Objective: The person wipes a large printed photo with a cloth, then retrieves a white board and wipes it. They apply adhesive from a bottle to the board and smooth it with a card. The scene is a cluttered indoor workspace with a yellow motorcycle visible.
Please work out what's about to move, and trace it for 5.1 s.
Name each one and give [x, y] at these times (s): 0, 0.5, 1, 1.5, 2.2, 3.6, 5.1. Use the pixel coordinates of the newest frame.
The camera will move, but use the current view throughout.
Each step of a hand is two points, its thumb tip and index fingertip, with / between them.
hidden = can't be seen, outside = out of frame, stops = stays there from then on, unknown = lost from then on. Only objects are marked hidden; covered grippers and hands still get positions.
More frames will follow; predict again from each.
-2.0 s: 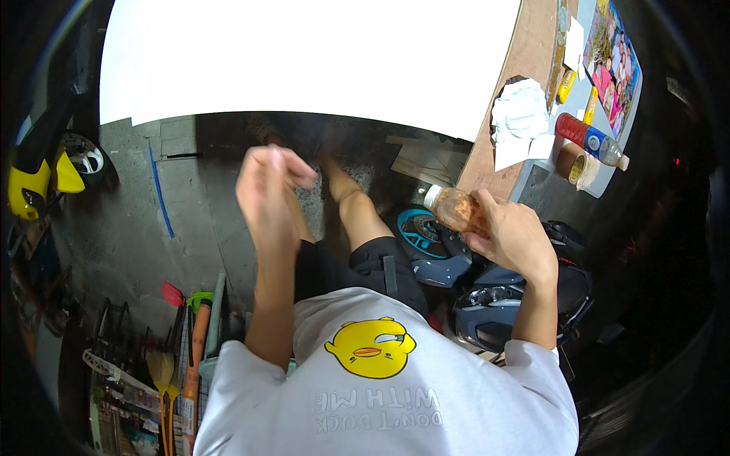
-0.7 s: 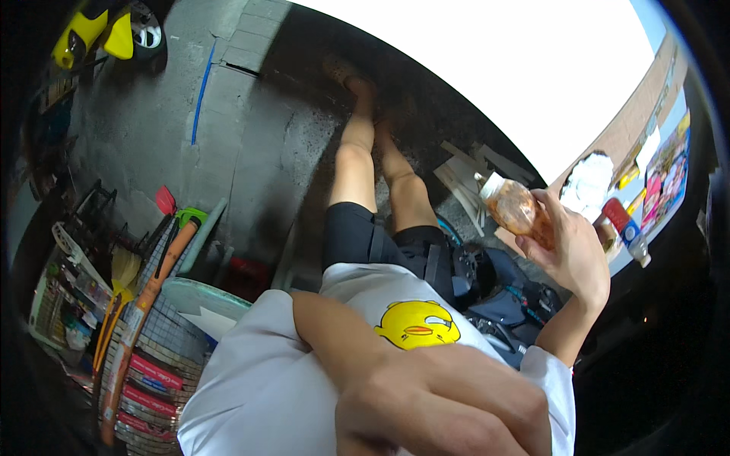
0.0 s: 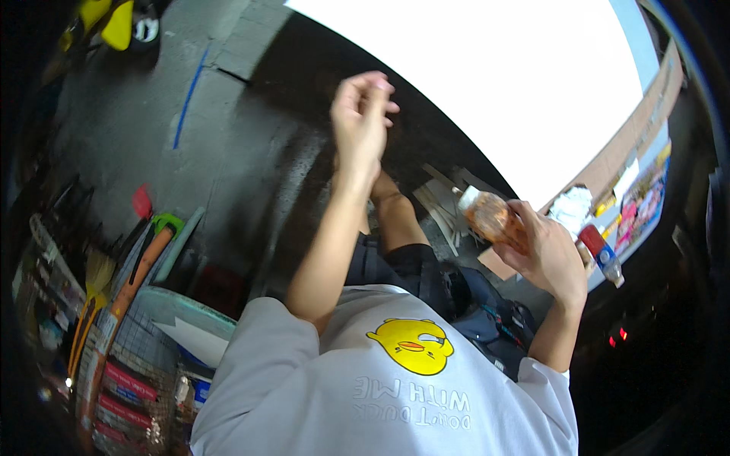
plastic bottle of amber adhesive: [495, 220] [469, 95] outside outside [358, 16] [554, 218] [557, 236]
left hand: [375, 79]/[380, 77] [288, 7]/[287, 10] [299, 1]/[302, 3] outside/[306, 2] [300, 3]/[301, 3] [269, 5]/[269, 8] [460, 153]/[457, 154]
right hand: [500, 250]/[514, 212] [510, 129]/[507, 79] outside outside [442, 41]/[446, 15] [538, 233]/[557, 212] [541, 245]/[553, 237]

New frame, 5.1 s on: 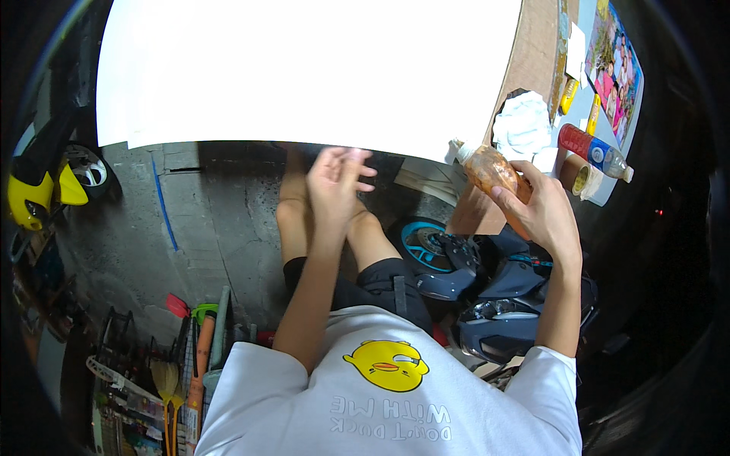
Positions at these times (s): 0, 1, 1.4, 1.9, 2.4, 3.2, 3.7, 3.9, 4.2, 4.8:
plastic bottle of amber adhesive: [496, 177] [600, 94] hidden hidden hidden hidden [563, 72] stops
small white card: [514, 170] [514, 170] [514, 170] [515, 220] [451, 209] [390, 215] [343, 221] [346, 227] stops
left hand: [350, 149]/[354, 149] [364, 145]/[362, 146] [351, 143]/[349, 145] [349, 142]/[347, 144] [365, 146]/[362, 146] [256, 132]/[252, 139] [298, 66]/[298, 46] [293, 44]/[303, 13] [279, 15]/outside [274, 4]/outside
right hand: [498, 190]/[513, 170] [558, 49]/[578, 50] [532, 148]/[551, 148] [509, 218]/[514, 206] [449, 216]/[456, 193] [401, 228]/[400, 208] [362, 235]/[355, 219] [362, 239]/[356, 227] stops

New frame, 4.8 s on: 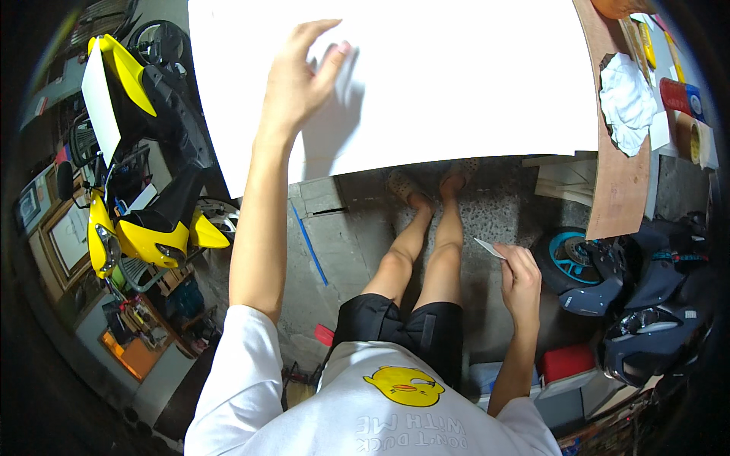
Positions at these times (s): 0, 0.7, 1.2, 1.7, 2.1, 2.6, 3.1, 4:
small white card: [490, 249] [536, 176] [538, 157] [543, 166] [523, 161] [523, 180] [499, 154] [470, 181]
left hand: [346, 50]/[338, 26] [381, 50]/[378, 6] [382, 55]/[378, 9] [380, 54]/[378, 9] [392, 60]/[389, 12] [390, 59]/[385, 12] [396, 60]/[390, 13] [401, 61]/[393, 14]
right hand: [506, 260]/[501, 248] [550, 198]/[543, 172] [554, 175]/[546, 147] [557, 183]/[548, 157] [540, 177]/[528, 152] [541, 198]/[529, 172] [527, 175]/[507, 146] [492, 198]/[472, 171]

